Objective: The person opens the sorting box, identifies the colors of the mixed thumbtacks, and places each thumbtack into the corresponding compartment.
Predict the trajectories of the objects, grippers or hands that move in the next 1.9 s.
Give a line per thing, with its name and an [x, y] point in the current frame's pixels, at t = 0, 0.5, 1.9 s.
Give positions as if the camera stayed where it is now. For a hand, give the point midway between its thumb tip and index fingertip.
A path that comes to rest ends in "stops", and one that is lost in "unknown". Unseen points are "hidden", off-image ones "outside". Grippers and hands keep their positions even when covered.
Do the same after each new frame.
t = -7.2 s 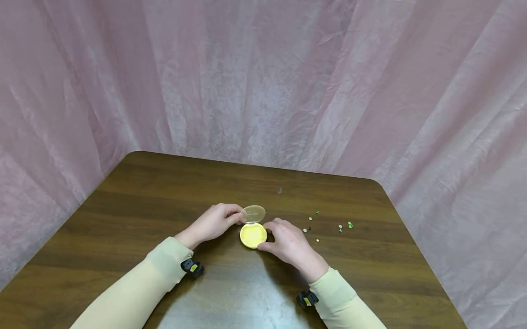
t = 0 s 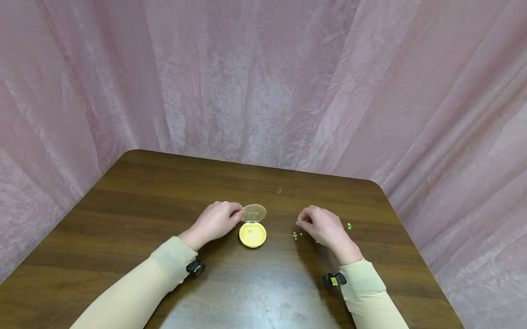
light blue thumbtack: [297, 224] [282, 207] [250, 226]
right hand: [298, 223] [280, 210] [253, 226]

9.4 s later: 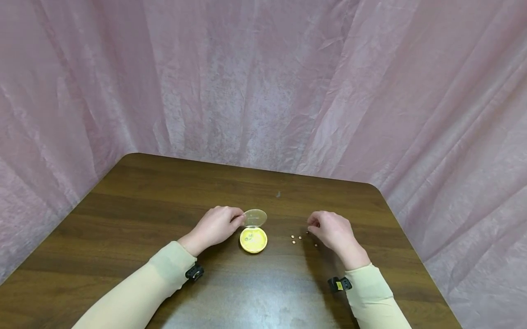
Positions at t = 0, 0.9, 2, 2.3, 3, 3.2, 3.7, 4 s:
light blue thumbtack: [338, 235] [338, 235] [337, 236] [338, 236] [331, 228] [322, 223] [306, 212] [297, 204]
right hand: [306, 226] [336, 226] [337, 236] [340, 236] [332, 228] [323, 223] [305, 212] [296, 205]

